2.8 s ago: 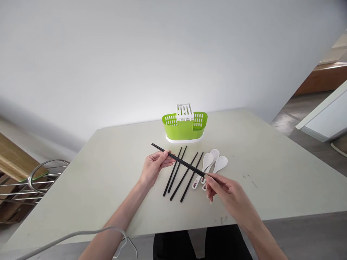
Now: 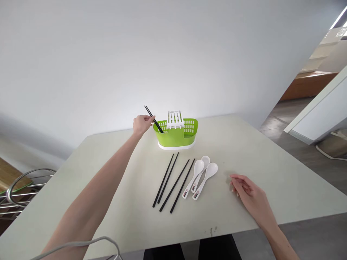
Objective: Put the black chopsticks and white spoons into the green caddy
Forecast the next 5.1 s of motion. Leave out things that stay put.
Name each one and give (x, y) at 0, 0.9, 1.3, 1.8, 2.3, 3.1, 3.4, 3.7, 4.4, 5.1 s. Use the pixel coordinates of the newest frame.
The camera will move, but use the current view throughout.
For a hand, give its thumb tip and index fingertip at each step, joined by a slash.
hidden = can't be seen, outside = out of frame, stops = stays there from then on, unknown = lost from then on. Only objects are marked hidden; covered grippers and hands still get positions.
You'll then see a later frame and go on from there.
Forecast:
pair of black chopsticks: (165, 178) (165, 178) (159, 171) (162, 165) (166, 179) (166, 191) (168, 191) (169, 191) (148, 166) (140, 116)
left hand: (155, 117)/(153, 121) (172, 175)/(167, 171) (155, 173)/(158, 176) (165, 166)/(164, 166) (162, 171)/(165, 171) (156, 177)/(162, 178) (158, 178)/(164, 178) (160, 179)/(165, 179) (137, 155)/(140, 156) (134, 108)/(134, 111)
right hand: (233, 180)/(231, 179) (233, 181)/(231, 180) (233, 181)/(231, 180) (233, 181)/(231, 180) (186, 207)/(176, 203) (185, 215)/(175, 218) (188, 216)/(178, 215) (189, 214)/(179, 213) (211, 206)/(203, 201) (225, 191)/(220, 188)

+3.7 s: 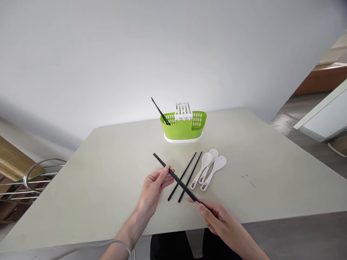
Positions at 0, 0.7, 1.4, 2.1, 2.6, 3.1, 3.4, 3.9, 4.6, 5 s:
pair of black chopsticks: (177, 180) (157, 154) (147, 105) (159, 112) stops
pair of black chopsticks: (187, 176) (187, 176) (187, 176) (187, 176) (187, 176) (187, 176) (187, 176) (179, 169) (180, 162) (178, 162)
left hand: (168, 168)/(173, 169) (146, 144)/(148, 145) (141, 98)/(141, 101) (157, 110)/(157, 113) (160, 112)/(159, 115) (167, 137)/(166, 142) (192, 170)/(185, 167) (182, 170)/(184, 172) (180, 153)/(180, 158) (176, 155)/(177, 156)
right hand: (198, 202)/(186, 201) (220, 196)/(210, 191) (234, 182)/(227, 180) (232, 182)/(226, 181) (233, 180)/(227, 180) (233, 181)/(227, 180) (233, 180)/(227, 180) (234, 179)/(228, 178) (228, 179)/(223, 179) (195, 194)/(191, 195)

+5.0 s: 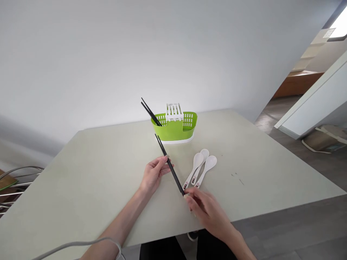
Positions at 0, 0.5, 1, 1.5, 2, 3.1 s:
left hand: (168, 157)/(169, 159) (169, 159)/(171, 161) (169, 160)/(171, 162) (172, 160)/(174, 164) (171, 160)/(174, 163) (167, 160)/(170, 164)
right hand: (187, 197)/(184, 198) (186, 195)/(181, 199) (188, 192)/(179, 196) (187, 191)/(179, 197) (186, 191)/(180, 200) (186, 192)/(191, 207)

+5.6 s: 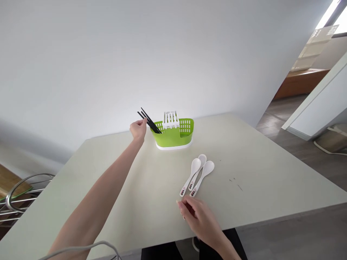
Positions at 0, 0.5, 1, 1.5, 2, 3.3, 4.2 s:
white spoon: (203, 176) (203, 176) (203, 176) (203, 176) (205, 179) (139, 145) (145, 123)
right hand: (179, 202)/(188, 215) (179, 202)/(188, 215) (179, 202)/(188, 216) (217, 169)/(220, 168) (214, 167)/(216, 168) (218, 166)/(216, 168) (219, 169)/(219, 176)

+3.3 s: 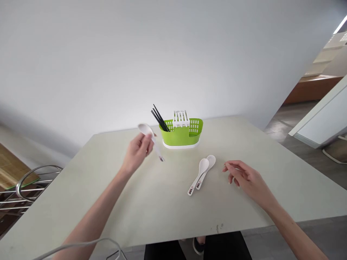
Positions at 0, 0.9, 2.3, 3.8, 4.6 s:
white spoon: (151, 139) (154, 120) (159, 126) stops
white spoon: (207, 169) (207, 169) (207, 169) (207, 170) (198, 148)
left hand: (152, 134)/(156, 140) (153, 118)/(156, 119) (152, 120)/(152, 125) (157, 150)/(159, 154) (158, 150)/(160, 155)
right hand: (228, 166)/(225, 167) (228, 169)/(227, 177) (228, 171)/(227, 177) (212, 158)/(215, 165) (207, 134)/(212, 142)

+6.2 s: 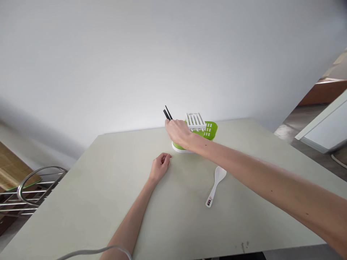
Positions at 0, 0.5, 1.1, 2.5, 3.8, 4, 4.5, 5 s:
white spoon: (216, 184) (216, 184) (216, 184) (187, 114) (177, 133) stops
right hand: (175, 133)/(170, 129) (183, 126)/(182, 126) (223, 168)/(216, 163) (199, 101)/(197, 104) (181, 134)/(181, 133) (181, 138)/(182, 133) (207, 141)/(207, 134) (204, 153)/(204, 141)

